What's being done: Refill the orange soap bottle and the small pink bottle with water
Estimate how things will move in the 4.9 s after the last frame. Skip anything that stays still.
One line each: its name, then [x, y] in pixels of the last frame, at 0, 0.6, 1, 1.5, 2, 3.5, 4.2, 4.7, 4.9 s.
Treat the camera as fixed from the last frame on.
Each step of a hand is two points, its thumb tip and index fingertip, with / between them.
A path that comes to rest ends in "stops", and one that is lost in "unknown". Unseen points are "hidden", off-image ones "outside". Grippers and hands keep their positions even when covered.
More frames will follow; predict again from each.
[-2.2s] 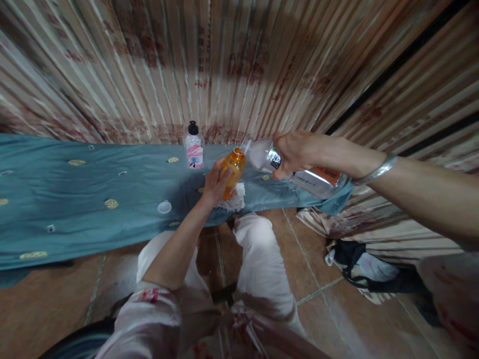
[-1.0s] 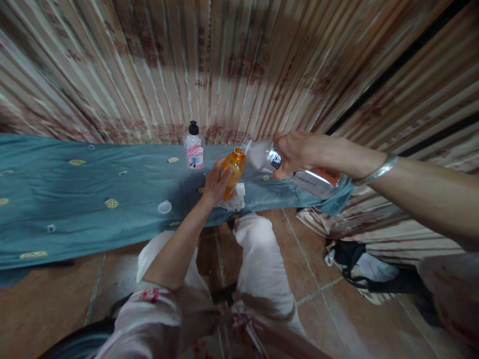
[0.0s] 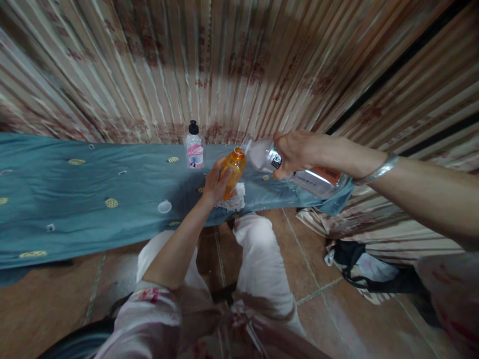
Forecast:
large clear water bottle: [296, 168] [289, 173] [282, 175] [275, 179] [269, 182] [207, 187] [181, 178] [174, 166] [174, 167]
left hand: [231, 167]/[229, 160] [228, 166]/[228, 160] [223, 163]/[227, 159] [227, 164]/[226, 158] [228, 168]/[223, 156] [217, 211]/[204, 190] [193, 192]/[173, 176] [186, 180]/[166, 167] [185, 182]/[165, 169]
right hand: [274, 176]/[278, 148] [269, 179]/[272, 153] [264, 181]/[268, 160] [258, 184]/[264, 160] [255, 185]/[263, 162] [198, 209]/[219, 160] [179, 209]/[209, 165] [240, 227]/[247, 207] [245, 228]/[250, 211]

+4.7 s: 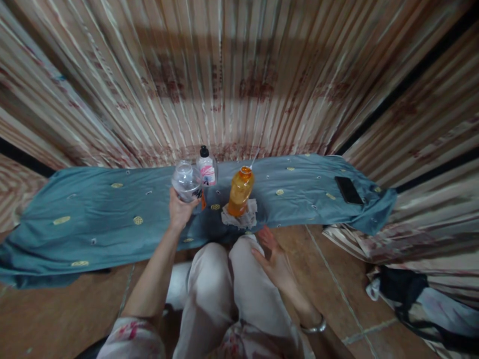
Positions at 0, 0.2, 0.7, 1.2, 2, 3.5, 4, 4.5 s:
white tissue: [243, 217] [243, 217] [243, 217] [243, 217] [251, 208] [250, 194] [241, 167] hidden
left hand: [200, 198]/[184, 187] [200, 200]/[183, 189] [200, 204]/[175, 187] [225, 220]/[202, 199] [247, 202]/[234, 188] unknown
right hand: [252, 248]/[259, 225] [257, 249]/[263, 229] [256, 245]/[262, 227] [256, 244]/[259, 228] [245, 218]/[253, 201] [247, 195]/[244, 195] [239, 164]/[227, 178] unknown

